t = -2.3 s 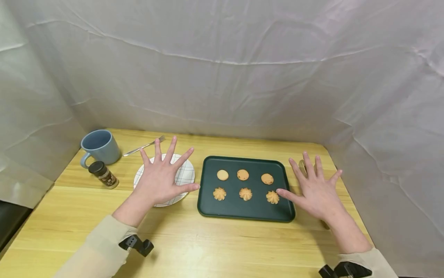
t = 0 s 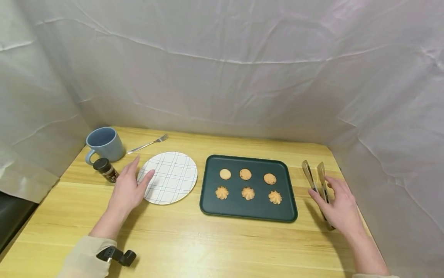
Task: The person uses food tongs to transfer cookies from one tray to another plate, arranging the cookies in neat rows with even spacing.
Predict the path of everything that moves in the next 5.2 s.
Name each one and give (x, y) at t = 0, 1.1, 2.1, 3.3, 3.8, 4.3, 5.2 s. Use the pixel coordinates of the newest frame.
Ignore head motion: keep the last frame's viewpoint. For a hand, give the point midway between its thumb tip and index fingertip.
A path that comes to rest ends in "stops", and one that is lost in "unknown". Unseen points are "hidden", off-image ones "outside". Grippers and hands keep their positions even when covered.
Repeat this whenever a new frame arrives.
metal food tongs: (319, 190) (319, 190) (319, 180) (302, 168) (287, 166) (272, 165) (254, 170)
left hand: (146, 162) (142, 170) stops
right hand: (319, 183) (321, 189) (324, 186) (308, 175) (295, 173) (283, 172) (263, 175)

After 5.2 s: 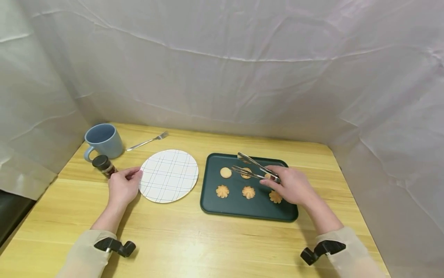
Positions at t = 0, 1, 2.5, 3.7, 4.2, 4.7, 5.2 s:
metal food tongs: (256, 169) (245, 174) (244, 175) (239, 168) (230, 163) (219, 164) (207, 166)
pale round cookie: (225, 172) (225, 172) (226, 172) (220, 167) (211, 164) (200, 164) (190, 167)
right hand: (264, 175) (253, 178) (253, 179) (249, 172) (241, 169) (228, 168) (217, 170)

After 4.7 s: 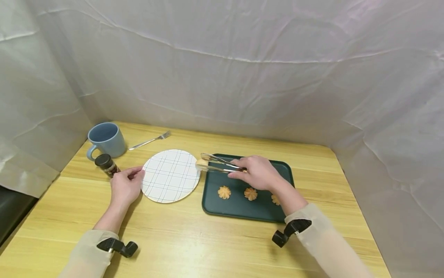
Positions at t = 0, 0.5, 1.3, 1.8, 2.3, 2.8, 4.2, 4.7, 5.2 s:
metal food tongs: (221, 164) (209, 167) (205, 169) (205, 169) (208, 168) (220, 164) (263, 169) (267, 174) (268, 177)
pale round cookie: (202, 164) (192, 168) (188, 170) stops
right hand: (230, 169) (219, 171) (215, 173) (214, 172) (217, 171) (229, 168) (271, 174) (274, 178) (275, 181)

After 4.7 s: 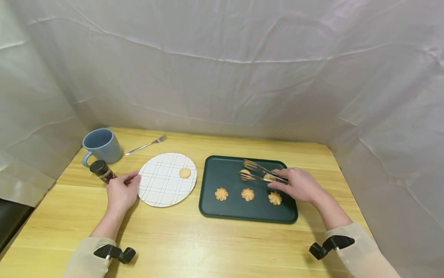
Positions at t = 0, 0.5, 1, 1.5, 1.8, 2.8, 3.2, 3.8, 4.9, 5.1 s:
metal food tongs: (264, 174) (264, 176) (264, 176) (264, 176) (263, 176) (264, 176) (263, 175) (255, 169) (225, 162) (216, 162)
round chocolate chip cookie: (245, 175) (245, 175) (245, 174) (245, 173) (244, 173) (242, 174) (242, 174) (235, 168) (204, 163) (197, 164)
right hand: (271, 178) (272, 181) (272, 181) (272, 181) (271, 181) (272, 181) (272, 180) (267, 176) (238, 167) (230, 167)

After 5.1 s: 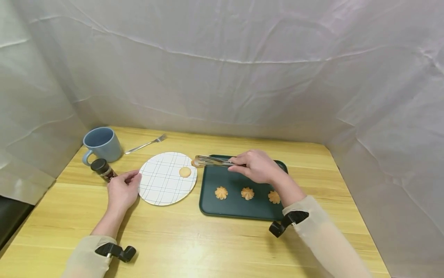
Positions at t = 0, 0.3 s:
metal food tongs: (216, 161) (205, 164)
round chocolate chip cookie: (197, 163) (185, 165)
right hand: (230, 166) (218, 168)

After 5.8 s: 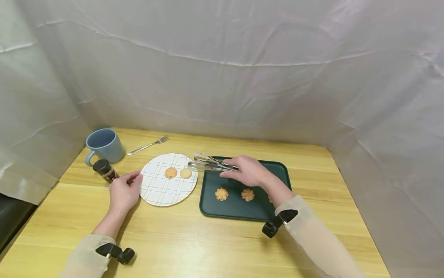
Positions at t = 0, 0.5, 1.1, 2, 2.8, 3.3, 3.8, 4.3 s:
metal food tongs: hidden (236, 164) (265, 168) (290, 181) (291, 183) (289, 183) (284, 178) (277, 173)
round chocolate chip cookie: hidden hidden (270, 180) (270, 180) (269, 179) (268, 179) (263, 175) (255, 171)

